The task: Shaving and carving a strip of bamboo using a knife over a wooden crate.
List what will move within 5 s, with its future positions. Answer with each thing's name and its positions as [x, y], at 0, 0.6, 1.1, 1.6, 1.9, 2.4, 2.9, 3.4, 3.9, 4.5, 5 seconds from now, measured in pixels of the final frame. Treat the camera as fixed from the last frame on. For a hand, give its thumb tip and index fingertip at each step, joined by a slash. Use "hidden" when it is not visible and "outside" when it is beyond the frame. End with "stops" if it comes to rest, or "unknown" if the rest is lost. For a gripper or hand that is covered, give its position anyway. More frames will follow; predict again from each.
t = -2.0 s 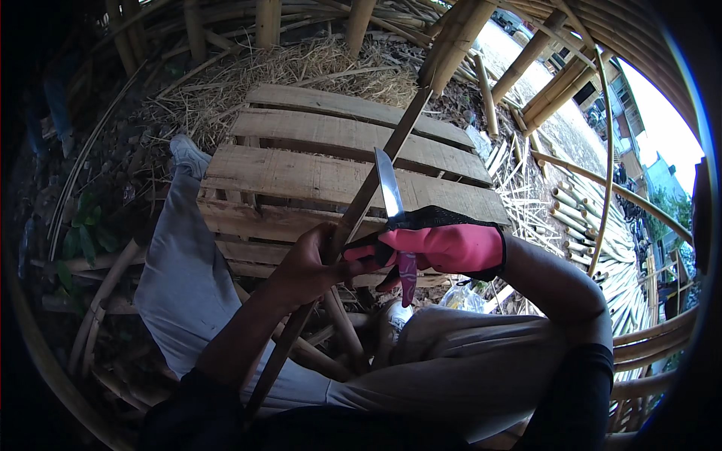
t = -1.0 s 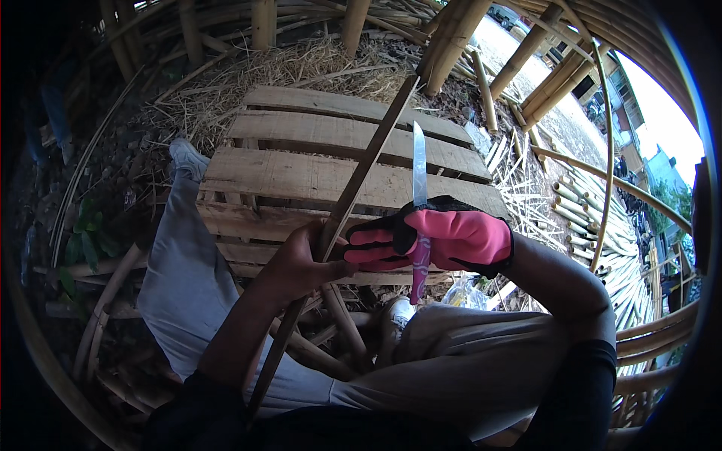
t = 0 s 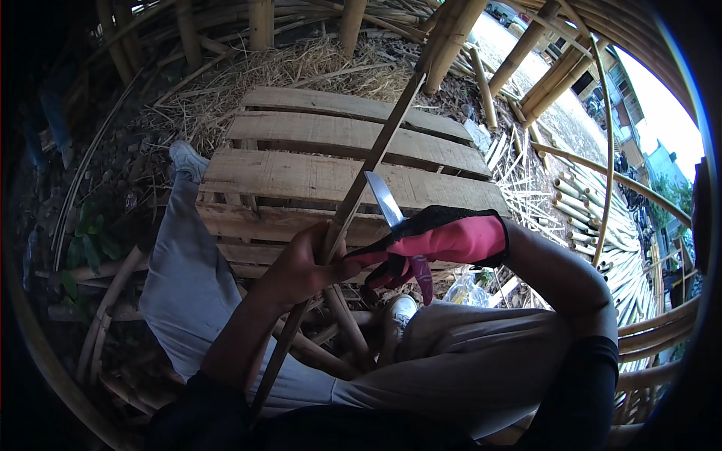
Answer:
long bamboo strip: [336, 231] [336, 229] [334, 231] [343, 237] [347, 241] [350, 241] [350, 243] stops
knife with pink handle: [400, 230] [364, 254] [376, 266] [401, 186] [393, 192] [384, 202] [381, 200] [377, 202] [380, 207] [398, 171] [374, 218]
left hand: [361, 274]/[342, 246] [358, 266]/[347, 241] [348, 262]/[343, 236] [336, 228]/[346, 255] stops
right hand: [397, 244]/[382, 266] [375, 262]/[354, 273] [401, 289]/[383, 294] [407, 195]/[397, 207] [398, 186]/[403, 216] [388, 179]/[405, 221] [380, 181]/[399, 224] [378, 180]/[396, 225] [374, 186]/[398, 230] [387, 173]/[395, 222] [381, 188]/[388, 234]

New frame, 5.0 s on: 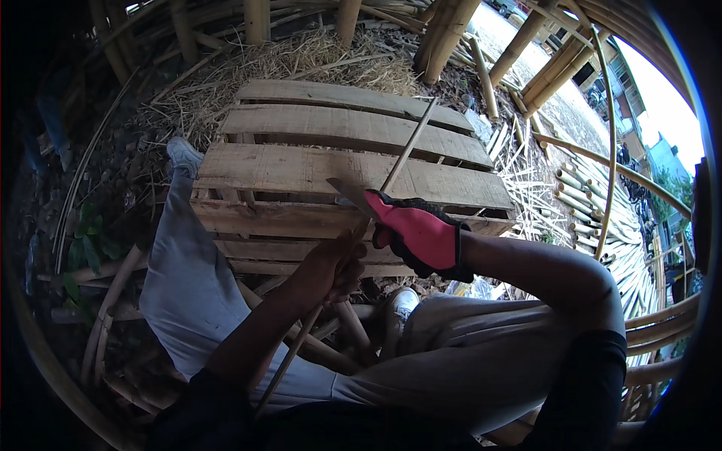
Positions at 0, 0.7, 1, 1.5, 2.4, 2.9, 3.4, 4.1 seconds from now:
long bamboo strip: [354, 240] [356, 243] [357, 240] [359, 238] [366, 243] [362, 243] [367, 231] [366, 229]
knife with pink handle: [376, 211] [374, 219] [381, 202] [418, 152] [394, 193] [382, 202] [412, 157] [422, 150]
left hand: [346, 223]/[358, 257] [348, 226]/[361, 260] [348, 226]/[362, 260] [346, 245]/[361, 271] [342, 258]/[358, 284] [351, 258]/[363, 275] [341, 252]/[348, 285] [337, 243]/[337, 282]
right hand: [382, 180]/[391, 227] [371, 189]/[388, 240] [376, 183]/[386, 231] [424, 158]/[418, 182] [397, 199]/[402, 232] [377, 206]/[381, 229] [410, 162]/[415, 188] [433, 158]/[427, 176]

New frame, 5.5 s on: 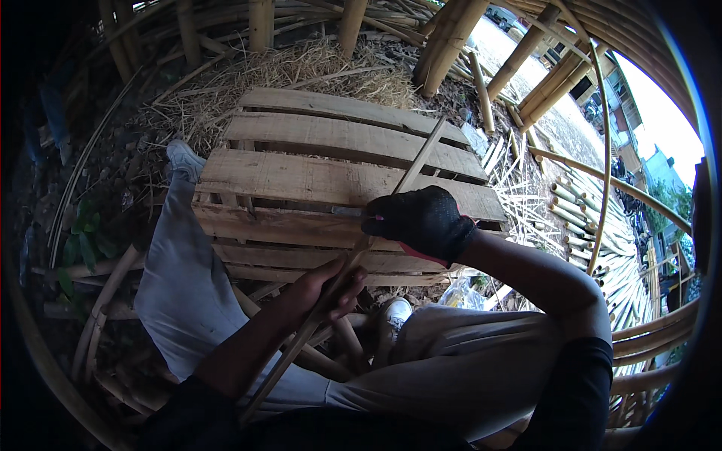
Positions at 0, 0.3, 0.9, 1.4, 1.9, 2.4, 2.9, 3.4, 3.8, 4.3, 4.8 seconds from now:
long bamboo strip: [358, 253] [337, 252] [341, 257] [342, 259] [349, 254] [354, 255] [351, 254] stops
knife with pink handle: [375, 219] [383, 209] [387, 198] [395, 190] [387, 216] [377, 243] [384, 217] [399, 183] [411, 164] [382, 232] [372, 235]
left hand: [339, 248]/[356, 284] [323, 246]/[331, 285] [324, 251]/[332, 290] [327, 255]/[334, 293] [339, 249]/[344, 277] [340, 244]/[354, 275] [337, 244]/[347, 276] [337, 244]/[345, 274] [336, 247]/[345, 275] [336, 243]/[344, 272] [337, 240]/[342, 275]
right hand: [378, 224]/[379, 206] [393, 207]/[405, 200] [397, 215]/[407, 211] [403, 197]/[415, 193] [385, 229]/[407, 221] [385, 235]/[403, 227] [386, 228]/[407, 219] [401, 198]/[420, 196] [408, 181]/[426, 181] [387, 232]/[407, 220] [387, 224]/[399, 216]

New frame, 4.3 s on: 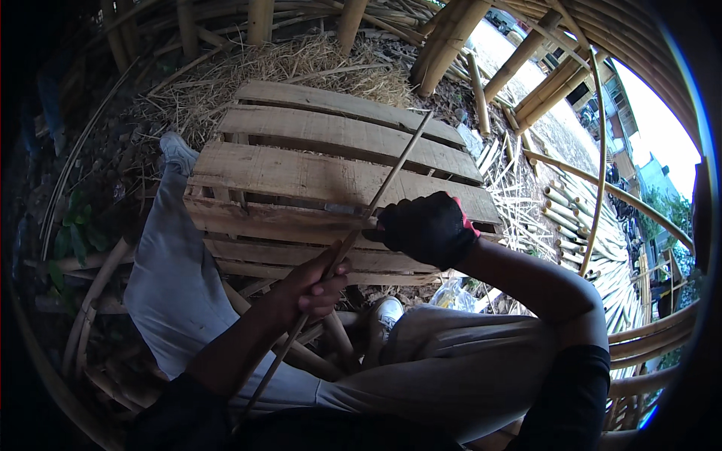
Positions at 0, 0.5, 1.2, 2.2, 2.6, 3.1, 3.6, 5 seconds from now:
knife with pink handle: [373, 231] [363, 234] [387, 182] [379, 202] [378, 186] [400, 159] [401, 163] [381, 214]
right hand: [379, 231]/[399, 219] [379, 222]/[391, 215] [388, 200]/[411, 196] [381, 202]/[401, 194] [382, 198]/[399, 191] [395, 182]/[406, 173] [411, 164]/[406, 153] [379, 231]/[394, 218]

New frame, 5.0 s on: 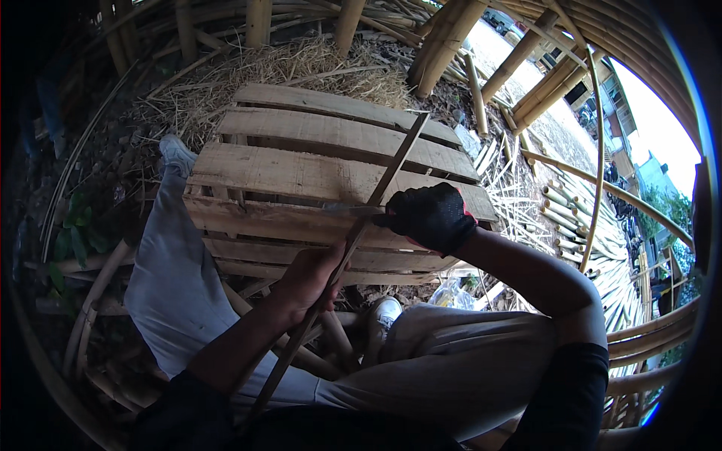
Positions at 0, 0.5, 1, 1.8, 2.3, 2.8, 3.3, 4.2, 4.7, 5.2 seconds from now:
long bamboo strip: [346, 249] [346, 251] [345, 248] [339, 248] [337, 237] [299, 207] [316, 197] [337, 213] [366, 236] [362, 243]
knife with pink handle: [381, 213] [384, 198] [379, 221] [390, 193] [442, 149] [414, 163] [415, 193] [460, 165] [433, 184] [409, 195]
left hand: [338, 237]/[344, 271] [337, 237]/[346, 272] [337, 235]/[345, 269] [336, 225]/[345, 254] [324, 223]/[334, 261] [280, 209]/[291, 244] [287, 211]/[298, 251] [324, 207]/[329, 248] [346, 237]/[349, 278] [345, 241]/[350, 281]
right hand: [379, 230]/[394, 217] [390, 195]/[395, 187] [384, 223]/[396, 210] [389, 202]/[405, 190] [444, 151]/[449, 156] [426, 185]/[405, 164] [443, 212]/[416, 186] [465, 186]/[463, 166] [431, 198]/[424, 214] [421, 204]/[416, 226]

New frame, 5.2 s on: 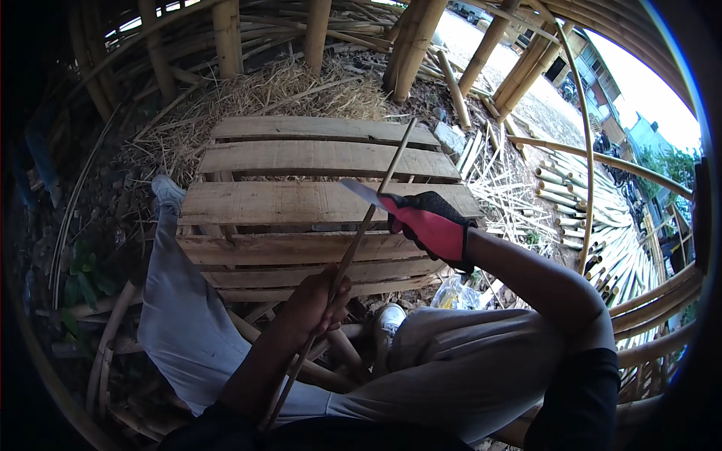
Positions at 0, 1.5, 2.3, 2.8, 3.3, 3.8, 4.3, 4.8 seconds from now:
long bamboo strip: [347, 258] [334, 240] [332, 260] [336, 263] [332, 266] stops
knife with pink handle: [387, 205] [362, 183] [367, 224] [347, 256] [354, 238] [355, 238] [380, 182] [372, 198]
left hand: [331, 259]/[340, 295] [315, 265]/[321, 284] [320, 262]/[327, 289] [323, 254]/[336, 279] [322, 257]/[336, 287] [317, 257]/[331, 292] stops
right hand: [399, 212]/[399, 234] [371, 208]/[388, 201] [377, 223]/[384, 218] [362, 257]/[370, 250] [365, 240]/[368, 232] [364, 231]/[376, 223] [383, 192]/[382, 187] [385, 205]/[377, 201]

